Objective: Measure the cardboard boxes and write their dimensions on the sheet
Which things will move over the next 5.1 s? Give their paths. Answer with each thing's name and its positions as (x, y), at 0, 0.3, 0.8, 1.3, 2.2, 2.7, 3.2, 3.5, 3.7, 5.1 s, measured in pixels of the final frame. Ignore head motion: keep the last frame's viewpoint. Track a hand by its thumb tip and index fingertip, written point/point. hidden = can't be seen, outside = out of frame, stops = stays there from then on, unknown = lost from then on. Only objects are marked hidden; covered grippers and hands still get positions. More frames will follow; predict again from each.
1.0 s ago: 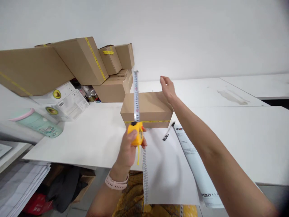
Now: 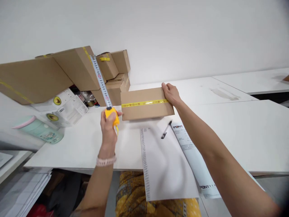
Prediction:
yellow tape measure: (112, 117) (152, 143) (157, 147) (157, 147) (155, 148) (149, 164) (138, 167) (145, 183) (146, 187) (131, 106)
small cardboard box with yellow tape: (147, 104) (148, 104) (147, 103) (147, 103) (147, 103) (147, 108) (143, 110) stops
white record sheet: (167, 164) (167, 164) (167, 164) (167, 164) (167, 164) (167, 164) (167, 164) (167, 164) (167, 164) (163, 159)
left hand: (116, 113)/(114, 111) (157, 142)/(152, 134) (161, 145)/(157, 137) (162, 145)/(157, 138) (158, 149)/(155, 138) (154, 173)/(150, 150) (142, 172)/(136, 154) (151, 196)/(143, 165) (152, 206)/(145, 170) (150, 152)/(153, 140)
right hand: (163, 82)/(164, 91) (164, 84)/(167, 91) (162, 86)/(156, 86) (156, 91)/(148, 87) (156, 91)/(148, 85) (154, 96)/(154, 89) (150, 115)/(152, 108) (171, 97)/(159, 98) (168, 113)/(165, 121) (161, 127)/(159, 130)

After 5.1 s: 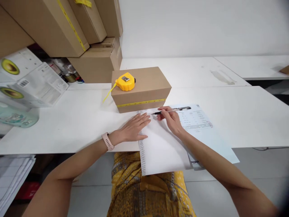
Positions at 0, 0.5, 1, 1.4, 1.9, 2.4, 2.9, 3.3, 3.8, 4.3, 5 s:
black and clear pen: (172, 110) (163, 105) stops
white record sheet: (162, 142) (162, 141) (159, 137) stops
left hand: (147, 135)/(150, 123) (153, 140)/(154, 123) (147, 124)/(148, 120) stops
right hand: (162, 110)/(159, 113) (149, 108)/(151, 109) stops

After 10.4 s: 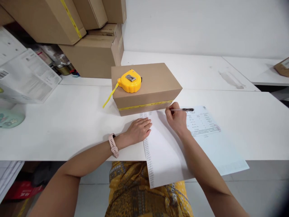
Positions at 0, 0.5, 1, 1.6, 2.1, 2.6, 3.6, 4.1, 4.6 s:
yellow tape measure: (131, 81) (131, 81) (135, 81) (137, 111) (86, 89) (93, 85) (95, 80) (116, 139) (159, 119)
black and clear pen: (180, 110) (176, 129) stops
left hand: (150, 129)/(152, 125) (143, 115)/(145, 109) (145, 86)/(138, 74) (148, 120)/(140, 92) (91, 80)/(98, 79) (101, 76)/(108, 80) (103, 72)/(105, 77) (132, 146)/(138, 127) (163, 99)/(167, 109)
right hand: (167, 109)/(168, 111) (181, 119)/(173, 112) (184, 117)/(178, 111) (195, 86)/(191, 89) (174, 69)/(178, 68) (167, 73)/(169, 77) (170, 75)/(174, 80) (175, 57)/(176, 66) unknown

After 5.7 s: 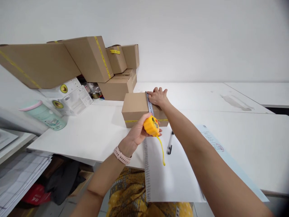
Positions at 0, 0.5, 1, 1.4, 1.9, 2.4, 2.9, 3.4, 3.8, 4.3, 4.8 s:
yellow tape measure: (152, 126) (151, 127) (151, 128) (125, 133) (118, 117) (145, 139) (147, 138) (146, 139) (146, 139) (138, 161) (144, 200)
small cardboard box with yellow tape: (144, 109) (144, 109) (144, 109) (144, 109) (152, 108) (150, 101) (149, 100) (149, 100) (149, 100) (147, 110) (148, 108)
left hand: (153, 112)/(155, 119) (151, 113)/(155, 119) (152, 114)/(156, 119) (129, 127)/(129, 122) (119, 111)/(121, 110) (149, 133)/(148, 130) (152, 132)/(150, 131) (149, 134)/(150, 131) (149, 135)/(151, 132) (139, 159)/(144, 148) (149, 213)/(155, 187)
right hand: (149, 94)/(148, 93) (150, 96)/(146, 91) (151, 95)/(146, 92) (169, 86)/(167, 82) (170, 96)/(171, 95) (165, 83)/(162, 87) (161, 88)/(152, 82) (159, 88)/(151, 83) (158, 89)/(152, 83) (154, 107)/(156, 99) (173, 117)/(164, 117)

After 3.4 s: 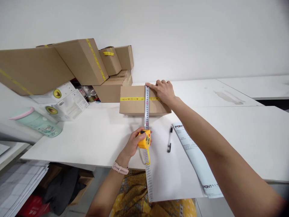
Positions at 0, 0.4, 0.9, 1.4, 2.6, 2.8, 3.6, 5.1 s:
yellow tape measure: (144, 139) (145, 139) (138, 162) (146, 200) (138, 100) stops
small cardboard box with yellow tape: (145, 100) (145, 100) (144, 110) stops
black and clear pen: (170, 139) (170, 139) (170, 139) (170, 139) (173, 138) (188, 144) (161, 122) (161, 124)
white record sheet: (172, 165) (172, 165) (172, 165) (172, 165) (172, 165) (168, 159) (166, 161) (166, 161)
left hand: (147, 134)/(148, 131) (148, 135)/(149, 131) (138, 160)/(143, 148) (152, 213)/(156, 187) (142, 106)/(143, 97) (148, 135)/(151, 133) (145, 137)/(148, 137) (145, 136)/(148, 137)
right hand: (154, 88)/(147, 84) (153, 89)/(147, 83) (150, 107)/(152, 99) (169, 116)/(161, 116) (173, 137)/(169, 134) (184, 140)/(178, 136) (152, 124)/(154, 126) (152, 125)/(156, 128)

